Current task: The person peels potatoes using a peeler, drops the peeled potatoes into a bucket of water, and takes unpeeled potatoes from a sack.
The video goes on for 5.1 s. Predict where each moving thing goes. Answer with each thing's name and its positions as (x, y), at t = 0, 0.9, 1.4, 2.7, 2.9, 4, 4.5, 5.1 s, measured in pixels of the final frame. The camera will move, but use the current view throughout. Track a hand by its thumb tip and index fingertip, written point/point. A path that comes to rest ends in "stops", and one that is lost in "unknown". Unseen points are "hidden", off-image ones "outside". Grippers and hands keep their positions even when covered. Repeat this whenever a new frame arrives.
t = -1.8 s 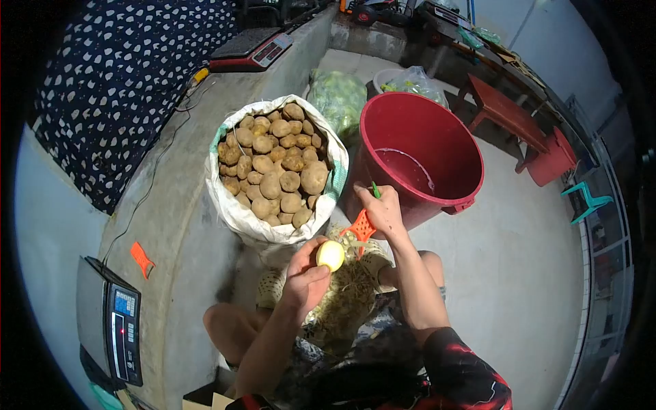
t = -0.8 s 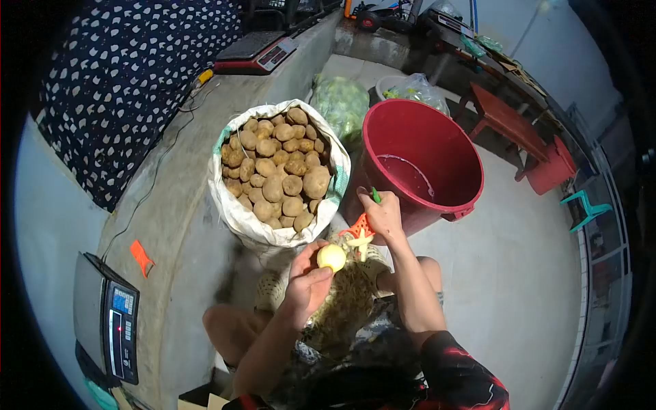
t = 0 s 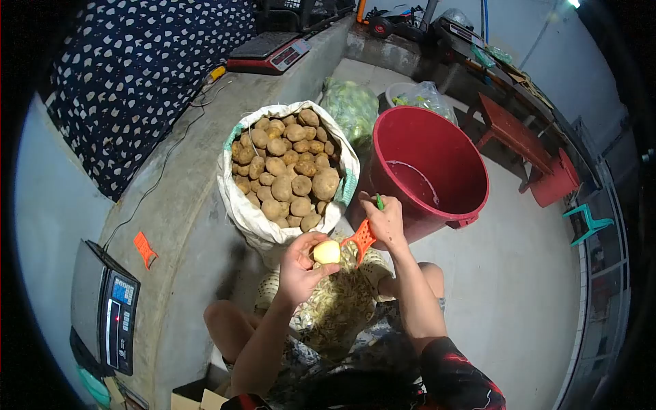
small round potato: (327, 252) hidden hidden (347, 259) (342, 262) (331, 254) (336, 262) (335, 260)
orange peeler: (362, 239) (394, 232) (397, 241) (366, 247) (368, 237) (365, 241) (357, 248) (356, 250)
green-handled knife: (380, 202) (415, 199) (419, 213) (381, 210) (382, 202) (384, 204) (372, 207) (374, 209)
left hand: (336, 265)/(324, 237) (334, 268)/(332, 263) (332, 276)/(325, 263) (353, 271)/(348, 248) (347, 276)/(342, 251) (339, 267)/(329, 239) (345, 277)/(337, 249) (340, 274)/(331, 246)
right hand: (363, 200)/(370, 211) (398, 191)/(405, 209) (402, 215)/(410, 216) (375, 207)/(381, 214) (374, 202)/(380, 212) (366, 199)/(376, 214) (357, 204)/(367, 212) (358, 204)/(368, 214)

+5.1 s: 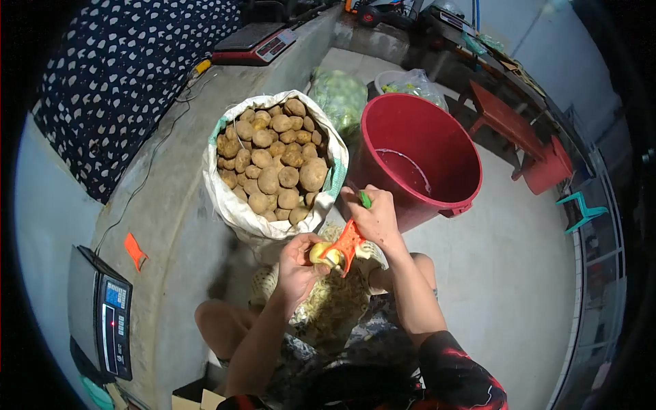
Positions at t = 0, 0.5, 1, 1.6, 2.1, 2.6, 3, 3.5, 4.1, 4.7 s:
small round potato: (324, 254) (323, 255) (325, 259) (331, 264) (319, 255) (328, 263) (311, 253) (338, 235) (412, 185) hidden
orange peeler: (346, 243) (349, 231) (353, 238) (360, 230) (365, 226) (357, 227) (364, 225) (408, 218) (466, 217) (447, 217)
green-handled knife: (364, 199) (367, 194) (374, 196) (379, 190) (382, 188) (370, 188) (382, 188) (429, 182) (473, 189) (459, 189)
left hand: (330, 269)/(319, 239) (315, 261)/(319, 240) (321, 268)/(319, 241) (336, 278)/(326, 246) (303, 262)/(318, 240) (337, 281)/(324, 248) (291, 244)/(311, 239) (327, 225)/(335, 226) (417, 186)/(415, 181) (303, 164)/(300, 158)
right hand: (347, 195)/(357, 205) (347, 191)/(357, 199) (352, 189)/(363, 202) (357, 190)/(366, 202) (363, 185)/(375, 200) (356, 190)/(365, 199) (362, 185)/(373, 206) (409, 172)/(413, 193) (466, 172)/(463, 195) (448, 172)/(446, 191)

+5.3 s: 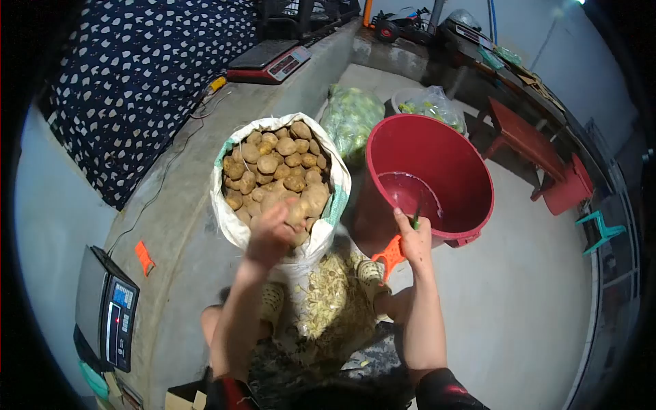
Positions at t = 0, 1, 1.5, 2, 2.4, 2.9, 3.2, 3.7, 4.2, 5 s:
oval potato: (294, 212) (316, 283) (316, 286) (315, 277) (314, 278) (314, 280) (307, 287) (310, 291) (306, 284) (302, 280)
orange peeler: (392, 254) (342, 254) (350, 248) (341, 263) (337, 269) (341, 264) (355, 242) (349, 247) (350, 251) (341, 257)
green-handled knife: (415, 220) (358, 217) (371, 214) (363, 222) (358, 228) (363, 225) (379, 210) (371, 213) (373, 216) (365, 219)
left hand: (293, 217)/(293, 201) (309, 297)/(314, 268) (308, 300)/(315, 270) (310, 293)/(312, 262) (309, 299)/(311, 262) (315, 297)/(311, 261) (298, 306)/(307, 267) (303, 308)/(310, 268) (296, 300)/(307, 264) (287, 290)/(304, 262)
right hand: (397, 210)/(403, 232) (345, 216)/(353, 226) (356, 213)/(361, 225) (347, 221)/(353, 228) (345, 229)/(356, 234) (350, 221)/(357, 226) (370, 204)/(375, 219) (361, 215)/(363, 220) (357, 218)/(361, 228) (348, 220)/(354, 230)

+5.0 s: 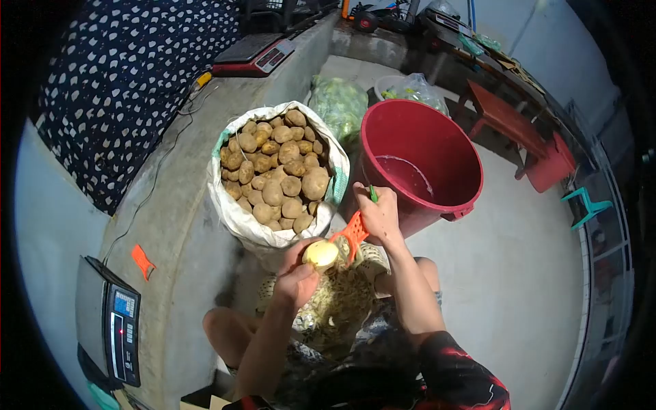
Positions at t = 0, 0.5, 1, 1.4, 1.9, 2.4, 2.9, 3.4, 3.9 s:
oval potato: (321, 256) (326, 254) (335, 264) stops
orange peeler: (354, 232) (348, 245) (357, 233) (362, 226) (361, 243) (354, 248) (353, 228) (355, 226) (364, 226)
green-handled knife: (373, 194) (371, 204) (373, 194) (380, 191) (376, 199) (370, 207) (368, 193) (371, 192) (386, 190)
left hand: (309, 267)/(319, 240) (322, 267)/(322, 237) (340, 286)/(335, 248) (330, 286)/(331, 246) (332, 281)/(331, 244) (334, 282)/(334, 244) (326, 275)/(327, 241) (324, 279)/(324, 244) (333, 284)/(328, 243)
right hand: (358, 196)/(363, 206) (356, 196)/(366, 210) (361, 190)/(367, 201) (368, 189)/(373, 200) (360, 199)/(367, 209) (360, 203)/(368, 205) (359, 194)/(365, 202) (364, 191)/(369, 198) (376, 186)/(379, 195)

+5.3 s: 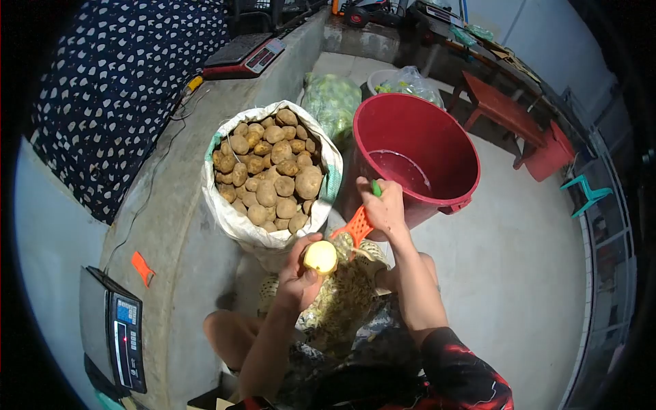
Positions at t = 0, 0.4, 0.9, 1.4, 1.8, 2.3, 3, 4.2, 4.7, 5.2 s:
oval potato: (321, 258) (319, 261) (320, 257) (320, 257) (319, 257) (328, 264) (324, 258) (316, 257) (302, 262) (309, 268)
orange peeler: (357, 227) (352, 233) (346, 248) (349, 229) (351, 226) (345, 247) (342, 248) (347, 238) (335, 240) (333, 240)
green-handled knife: (375, 188) (369, 191) (362, 206) (364, 190) (366, 188) (361, 203) (355, 206) (365, 196) (351, 199) (345, 200)
left hand: (316, 274)/(321, 241) (314, 275)/(320, 242) (314, 270)/(319, 243) (310, 268)/(318, 239) (310, 266)/(316, 240) (328, 280)/(326, 242) (325, 277)/(323, 242) (310, 264)/(316, 241) (293, 245)/(297, 244) (295, 250)/(288, 249)
right hand: (361, 187)/(367, 200) (356, 190)/(363, 205) (352, 199)/(368, 204) (352, 190)/(361, 201) (354, 188)/(361, 200) (350, 200)/(358, 205) (346, 205)/(352, 206) (353, 194)/(362, 201) (337, 206)/(345, 205) (335, 209)/(343, 208)

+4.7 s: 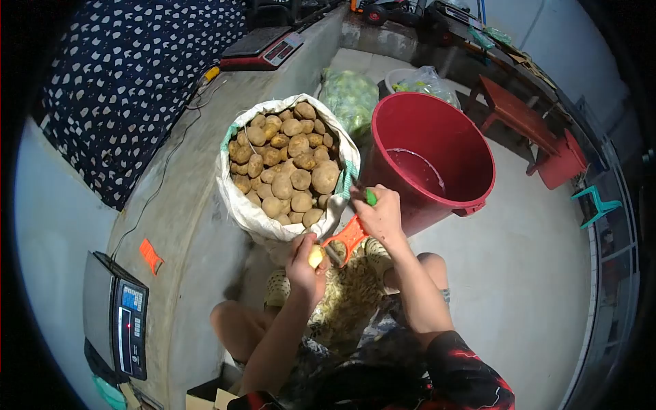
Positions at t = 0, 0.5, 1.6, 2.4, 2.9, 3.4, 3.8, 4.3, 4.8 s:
oval potato: (316, 256) (323, 263) (325, 267) (327, 272) (325, 267) (320, 269) (327, 272) (326, 271) (319, 268)
orange peeler: (351, 236) (349, 236) (349, 239) (355, 244) (350, 240) (346, 251) (351, 251) (355, 240) (345, 248)
green-handled knife: (369, 196) (363, 196) (368, 199) (370, 201) (369, 199) (371, 211) (365, 210) (370, 198) (368, 211)
left hand: (307, 239)/(312, 238) (309, 244)/(303, 243) (319, 247)/(320, 249) (321, 256)/(324, 257) (313, 252)/(318, 252) (311, 252)/(317, 250) (315, 256)/(321, 255) stops
right hand: (354, 201)/(362, 201) (352, 205)/(360, 204) (353, 191)/(364, 203) (357, 208)/(361, 208) (354, 200)/(361, 203) (351, 199)/(365, 216) (349, 203)/(362, 211) stops

